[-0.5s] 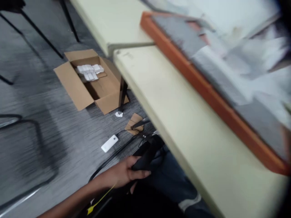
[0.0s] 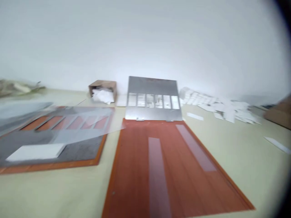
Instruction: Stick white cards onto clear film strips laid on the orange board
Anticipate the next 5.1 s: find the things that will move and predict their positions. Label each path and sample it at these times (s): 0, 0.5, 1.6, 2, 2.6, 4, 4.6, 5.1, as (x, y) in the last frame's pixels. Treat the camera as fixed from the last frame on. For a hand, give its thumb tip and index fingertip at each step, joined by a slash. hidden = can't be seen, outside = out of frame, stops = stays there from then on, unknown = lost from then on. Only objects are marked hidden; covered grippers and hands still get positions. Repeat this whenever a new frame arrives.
frosted film strip: (157, 176) (157, 176) (158, 160) (184, 159) (200, 144) (197, 150) (201, 150) (199, 155)

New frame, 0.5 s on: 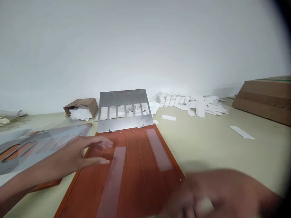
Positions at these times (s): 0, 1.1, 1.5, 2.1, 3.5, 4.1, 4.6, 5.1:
frosted film strip: (113, 182) (119, 173) (126, 168) (155, 149) (147, 156) (146, 156) (142, 161) (142, 161)
clear plastic film sheet: (48, 145) (48, 145) (48, 145) (48, 145) (48, 145) (48, 145) (48, 145) (53, 149)
left hand: (102, 161)/(109, 148) (123, 152)/(119, 149) (135, 139)/(128, 138) (143, 134)/(141, 128) (142, 151)/(147, 136) (142, 149)/(146, 134) (137, 143)/(143, 132) (70, 145)/(79, 125)
right hand: outside (158, 137)/(153, 134) (159, 136)/(154, 134) (160, 137)/(153, 138) (158, 140)/(151, 133) (157, 141)/(152, 134) (159, 141)/(153, 133) (163, 142)/(155, 134)

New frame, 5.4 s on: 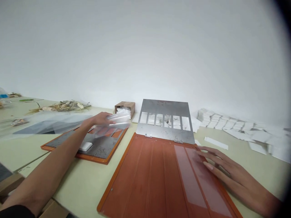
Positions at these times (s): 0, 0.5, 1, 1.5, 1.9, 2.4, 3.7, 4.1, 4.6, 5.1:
clear plastic film sheet: (114, 122) (158, 113) (186, 138) (187, 144) (172, 136) (169, 141) (173, 153) (174, 153) (179, 158) (185, 154)
left hand: (115, 121)/(114, 119) (148, 118)/(152, 111) (175, 155)/(164, 120) (159, 127)/(159, 121) (152, 119)/(153, 119) (163, 140)/(173, 139) (164, 139)/(171, 141) (162, 139)/(170, 144) (163, 139)/(172, 141) (166, 138)/(169, 139)
right hand: (209, 166)/(198, 153) (205, 155)/(186, 143) (206, 151)/(191, 148) (214, 152)/(201, 153) (216, 145)/(227, 125) (174, 140)/(163, 135) (174, 136)/(170, 139) (173, 141)/(168, 143) (170, 138)/(168, 139) (182, 120)/(180, 126)

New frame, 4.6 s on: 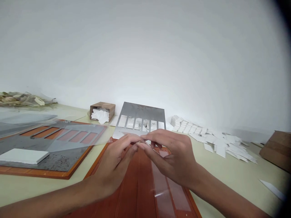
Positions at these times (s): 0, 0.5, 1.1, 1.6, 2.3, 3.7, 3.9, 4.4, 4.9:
clear plastic film sheet: (150, 163) (156, 158) (156, 139) (154, 153) (163, 182) (155, 185) (142, 179) (109, 149) (110, 146)
frosted film strip: hidden hidden (173, 124) (167, 129) (179, 160) (175, 159) (173, 156) (167, 148) (168, 133)
left hand: (138, 144)/(146, 146) (141, 143)/(144, 144) (143, 143)/(142, 142) (143, 145)/(143, 139) (158, 179)/(156, 148) (152, 187)/(152, 150) (146, 176)/(149, 145) (107, 134)/(119, 124) (162, 193)/(173, 177)
right hand: (144, 143)/(142, 144) (157, 125)/(155, 131) (182, 109)/(181, 114) (171, 112)/(169, 118) (162, 120)/(163, 129) (163, 121)/(165, 128) (164, 120)/(166, 128) (171, 114)/(178, 128) (173, 112)/(177, 120)

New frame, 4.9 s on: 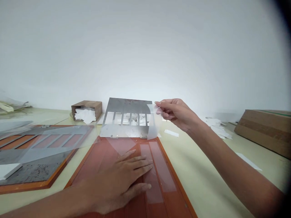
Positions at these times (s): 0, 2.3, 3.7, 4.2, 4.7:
clear plastic film sheet: (95, 147) (95, 147) (95, 147) (92, 144) (86, 123)
frosted film strip: (152, 124) (134, 154) (135, 167) stops
right hand: (155, 103)/(159, 110) (132, 135)/(134, 141) (170, 141)/(168, 146) (168, 143)/(167, 149) (171, 140)/(168, 140)

